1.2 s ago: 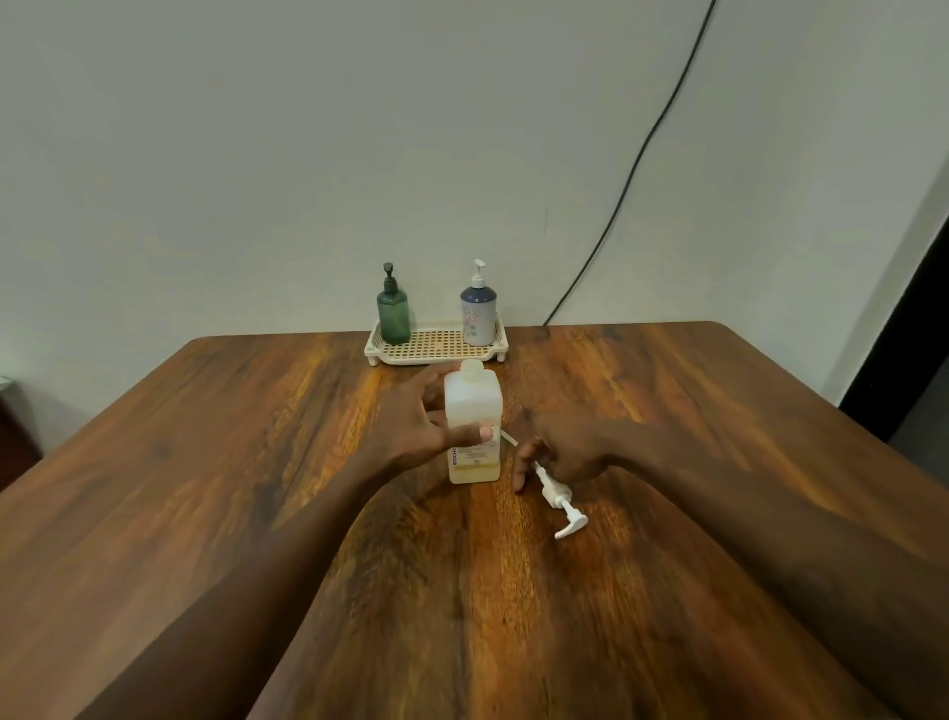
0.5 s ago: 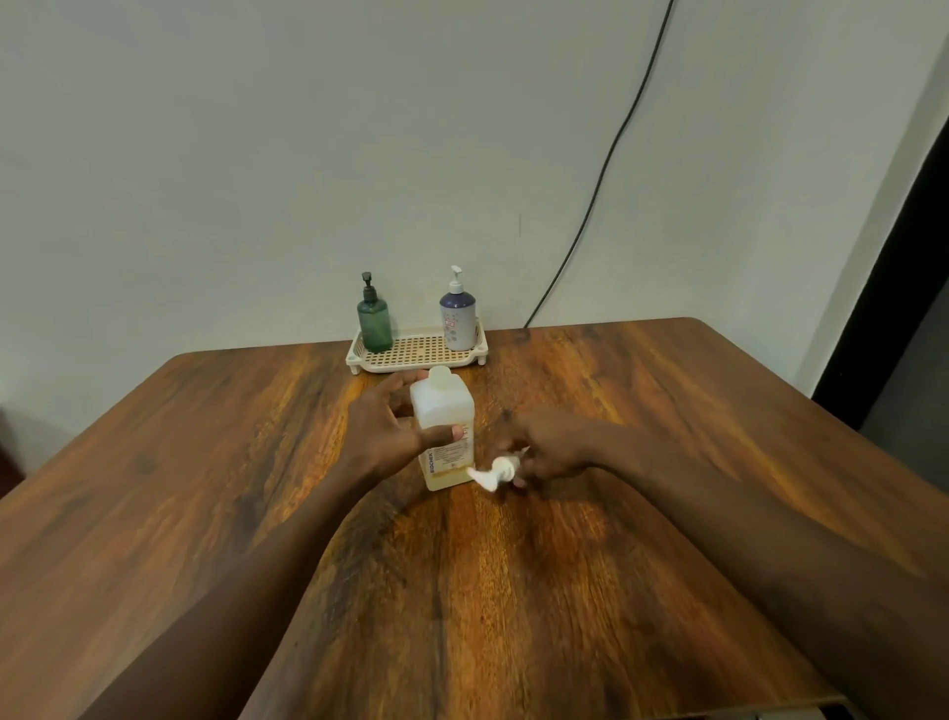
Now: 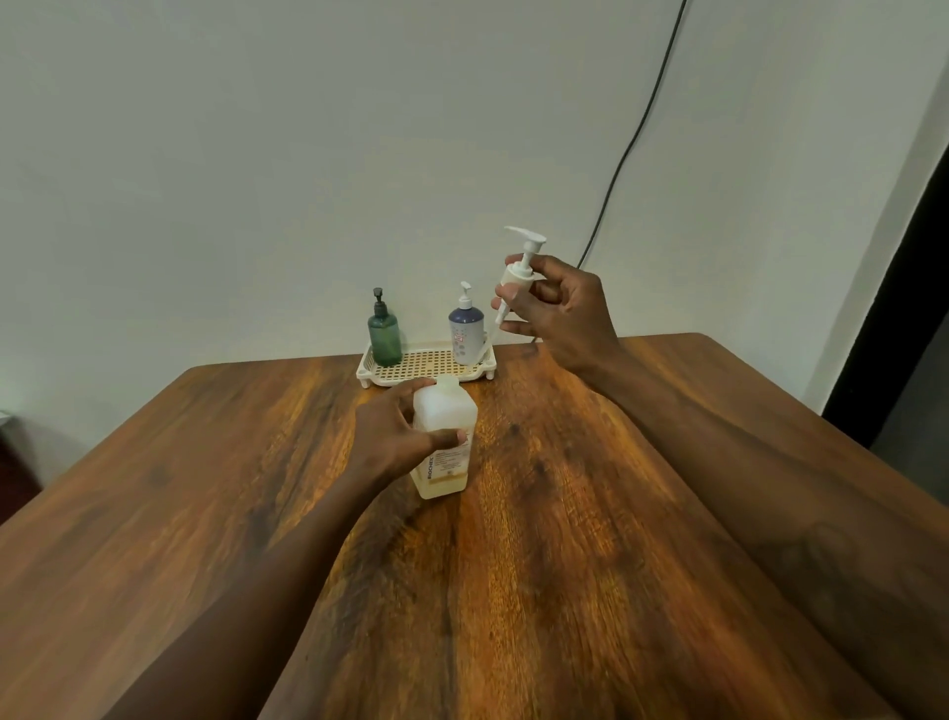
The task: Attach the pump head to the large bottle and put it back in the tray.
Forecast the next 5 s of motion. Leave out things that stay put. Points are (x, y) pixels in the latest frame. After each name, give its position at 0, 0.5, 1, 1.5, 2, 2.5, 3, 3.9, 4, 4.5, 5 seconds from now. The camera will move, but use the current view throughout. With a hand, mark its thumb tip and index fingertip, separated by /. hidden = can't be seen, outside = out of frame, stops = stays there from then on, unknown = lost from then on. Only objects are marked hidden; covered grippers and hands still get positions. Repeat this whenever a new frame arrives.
large translucent bottle with yellow liquid: (443, 438) (454, 424) (438, 428) (461, 399) (466, 393) (478, 394) (475, 377) (476, 374) (477, 373) (474, 371) (473, 359)
white pump head with tube: (517, 276) (501, 274) (516, 254) (464, 316) (468, 302) (479, 306) (476, 297) (484, 289) (484, 288) (474, 292) (479, 278)
left hand: (464, 432)/(430, 377) (469, 419)/(435, 361) (457, 421)/(423, 366) (474, 395)/(442, 335) (486, 379)/(458, 324) (495, 371)/(464, 315) (495, 357)/(461, 306) (500, 353)/(471, 311) (501, 352)/(470, 312) (495, 356)/(467, 307) (500, 336)/(473, 291)
right hand: (511, 290)/(513, 265) (497, 293)/(493, 268) (508, 270)/(507, 248) (464, 336)/(454, 313) (456, 305)/(472, 301) (461, 321)/(483, 303) (479, 307)/(471, 282) (450, 303)/(485, 285) (445, 300)/(483, 282) (469, 311)/(483, 276) (470, 289)/(488, 257)

